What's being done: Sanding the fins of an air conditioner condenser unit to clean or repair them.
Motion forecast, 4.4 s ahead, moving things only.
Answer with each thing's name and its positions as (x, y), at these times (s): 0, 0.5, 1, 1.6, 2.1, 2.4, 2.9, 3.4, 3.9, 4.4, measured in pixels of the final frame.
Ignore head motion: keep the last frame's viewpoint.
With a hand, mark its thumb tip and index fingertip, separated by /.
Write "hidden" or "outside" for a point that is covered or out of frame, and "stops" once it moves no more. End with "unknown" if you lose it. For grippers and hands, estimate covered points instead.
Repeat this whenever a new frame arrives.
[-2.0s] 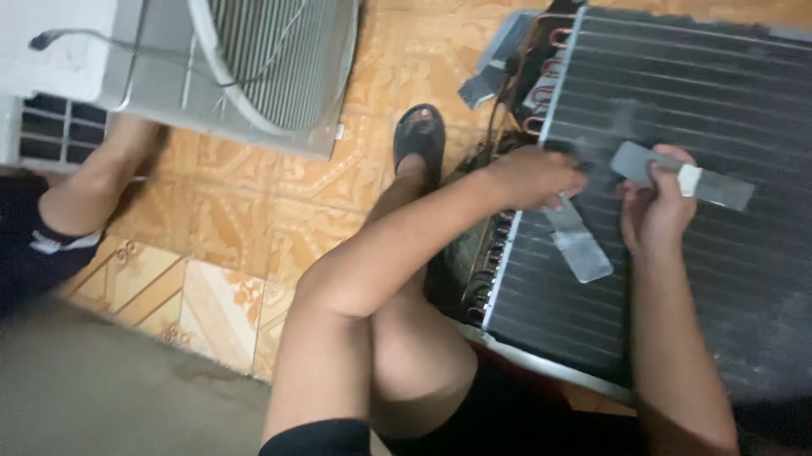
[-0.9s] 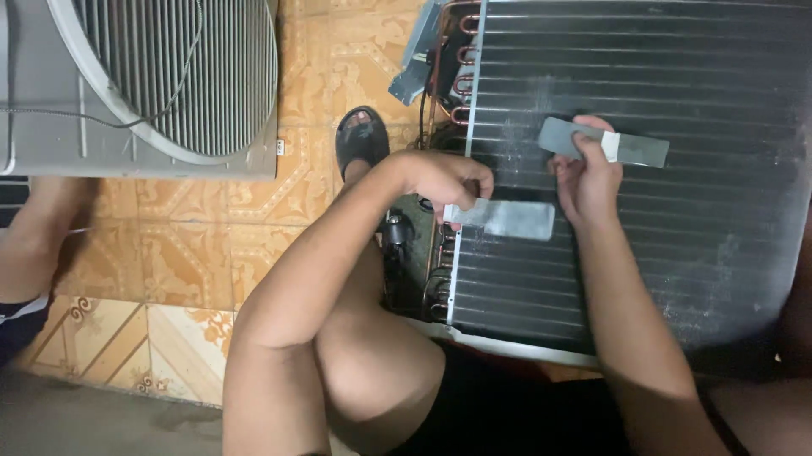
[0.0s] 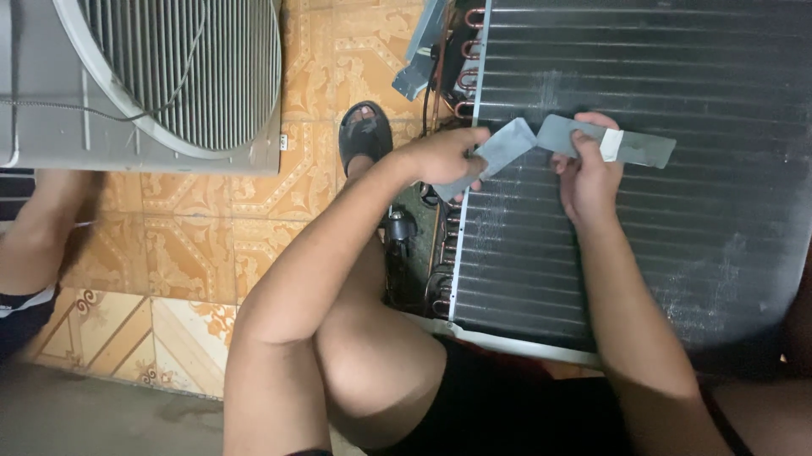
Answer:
plain gray metal strip: (485, 160) (480, 152) (482, 154) (484, 152) (482, 153) (483, 154) (484, 152) (488, 148) (495, 145) (494, 145)
gray metal strip with white tape band: (606, 143) (565, 156) (556, 156) stops
left hand: (478, 162)/(493, 143) (485, 151)/(486, 138) (480, 158)/(480, 134) (473, 161)/(475, 131) (474, 161)/(476, 133) (473, 163)/(475, 132) (474, 161)/(476, 130) (475, 159)/(478, 132) (482, 160)/(483, 145) (480, 159)/(478, 135)
right hand: (577, 131)/(583, 116) (545, 142)/(546, 130) (538, 142)/(536, 129) stops

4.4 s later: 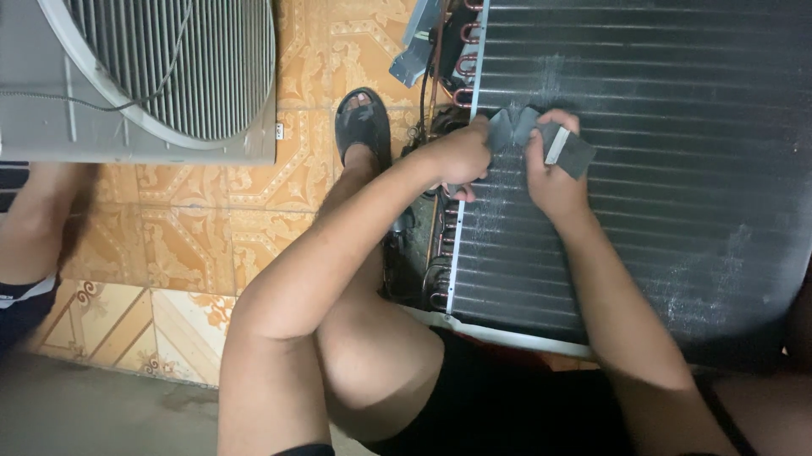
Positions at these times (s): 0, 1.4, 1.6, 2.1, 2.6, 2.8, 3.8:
plain gray metal strip: (495, 137) (504, 128) (504, 126) (487, 130) outside (80, 330) (195, 302)
left hand: (480, 151)/(478, 126) (497, 150)/(499, 138) (489, 149)/(501, 132) (479, 147)/(494, 121) outside (68, 326)/(64, 323) (157, 276)/(182, 285)
right hand: (537, 132)/(540, 121) (539, 139)/(549, 118) (536, 137)/(548, 118) (525, 146)/(538, 123) stops

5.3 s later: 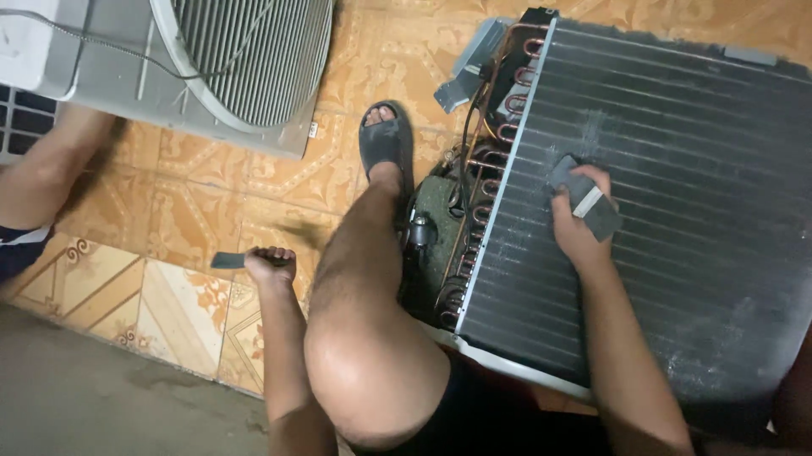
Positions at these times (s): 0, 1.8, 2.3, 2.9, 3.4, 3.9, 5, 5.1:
plain gray metal strip: (246, 261) outside (72, 431) (155, 315) (129, 276) (450, 235) (519, 166) (519, 170)
gray metal strip with white tape band: (585, 199) (583, 204) (585, 201) (582, 197) (581, 205) (619, 196) (605, 177) (602, 175)
left hand: (255, 248)/(260, 256) (232, 391)/(229, 369) (70, 428)/(103, 428) (129, 331)/(151, 332) (116, 295)/(136, 274) (432, 252)/(436, 267) (529, 149)/(540, 146) (530, 148)/(540, 150)
right hand: (561, 189)/(569, 175) (559, 199)/(569, 181) (563, 199)/(573, 179) (557, 193)/(567, 178) (556, 199)/(566, 183) (584, 199)/(601, 174) (586, 170)/(590, 147) (585, 169)/(589, 146)

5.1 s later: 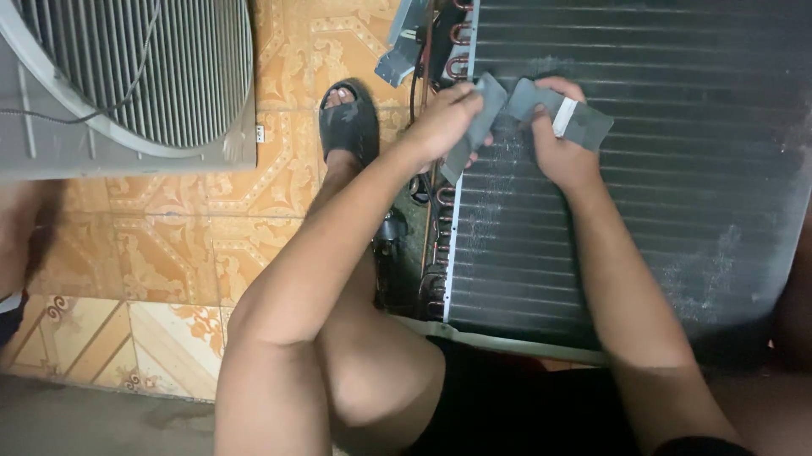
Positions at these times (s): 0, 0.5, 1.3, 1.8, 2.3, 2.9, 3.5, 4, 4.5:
plain gray metal strip: (473, 127) (481, 132) (480, 105) (474, 125) (475, 130) (487, 120) (486, 122) (344, 64) (34, 403)
gray metal strip with white tape band: (561, 114) (559, 114) (542, 109) (541, 116) (566, 116) (553, 119) (548, 122) (566, 115) (556, 120)
left hand: (478, 101)/(492, 101) (486, 100)/(498, 103) (473, 105)/(481, 112) (483, 117)/(486, 107) (480, 108)/(484, 95) (485, 117)/(487, 101) (491, 121)/(492, 120) (338, 81)/(347, 30) outside
right hand: (542, 112)/(541, 85) (541, 111)/(539, 85) (519, 120)/(525, 81) (511, 121)/(521, 85) (538, 119)/(546, 82) (521, 116)/(527, 86) (519, 125)/(520, 91) (537, 120)/(545, 108) (528, 123)/(534, 86)

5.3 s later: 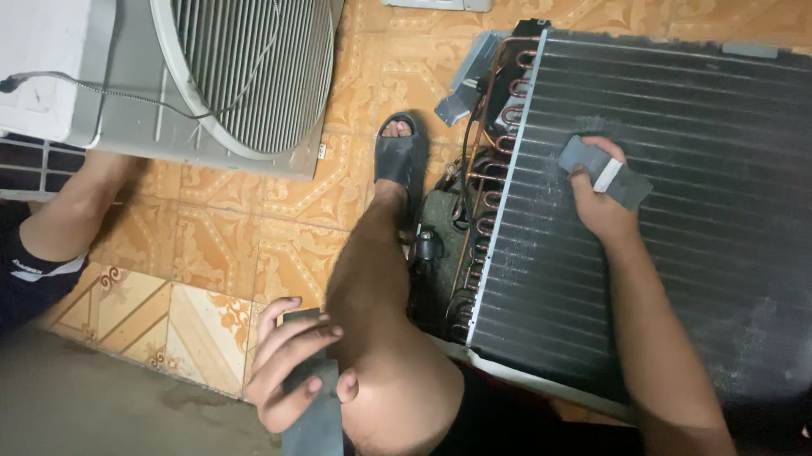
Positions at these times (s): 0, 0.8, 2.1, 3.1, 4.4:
plain gray metal strip: (310, 390) (299, 385) (311, 386) (351, 426) (216, 388)
left hand: (354, 373)/(318, 379) (341, 375)/(306, 381) (357, 350)/(334, 353) (398, 413)/(391, 396) (248, 333)/(281, 347)
right hand: (578, 166)/(581, 142) (576, 172)/(580, 142) (567, 171)/(574, 144) (580, 171)/(588, 141) (582, 167)/(592, 161)

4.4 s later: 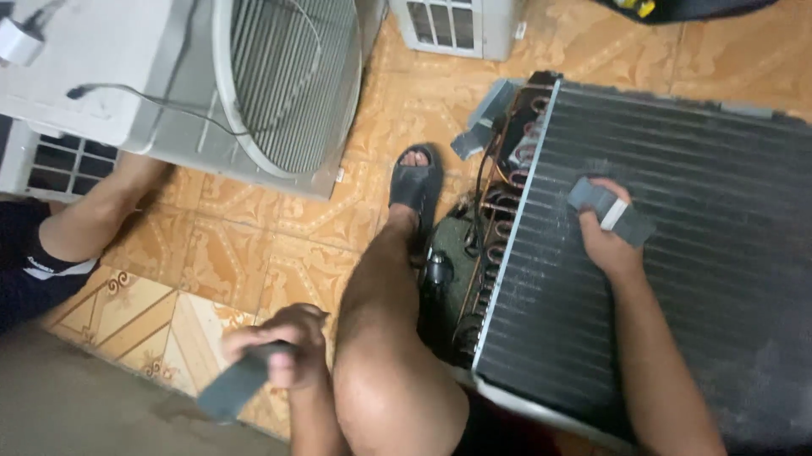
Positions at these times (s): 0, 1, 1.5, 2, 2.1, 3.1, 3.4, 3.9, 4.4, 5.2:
plain gray metal strip: (244, 380) (312, 331) (279, 299) (318, 306) (301, 299) (526, 192) (544, 200) (528, 219) (533, 225) (542, 224)
gray metal strip with white tape band: (610, 213) (608, 205) (613, 211) (605, 211) (605, 208) (604, 215) (611, 224) (607, 230) (601, 229) (596, 229)
left hand: (277, 330)/(303, 347) (340, 287)/(329, 298) (300, 264)/(272, 268) (327, 270)/(314, 279) (336, 269)/(318, 270) (511, 204)/(514, 187) (541, 211)/(536, 202) (535, 219)/(531, 203) (541, 222)/(539, 210) (550, 220)/(546, 216)
right hand: (586, 201)/(596, 196) (582, 205)/(591, 181) (591, 207)/(595, 181) (580, 208)/(588, 182) (578, 207)/(585, 182) (576, 212)/(581, 188) (584, 214)/(584, 198) (584, 219)/(591, 198) (584, 221)/(587, 198) (581, 219)/(584, 195)

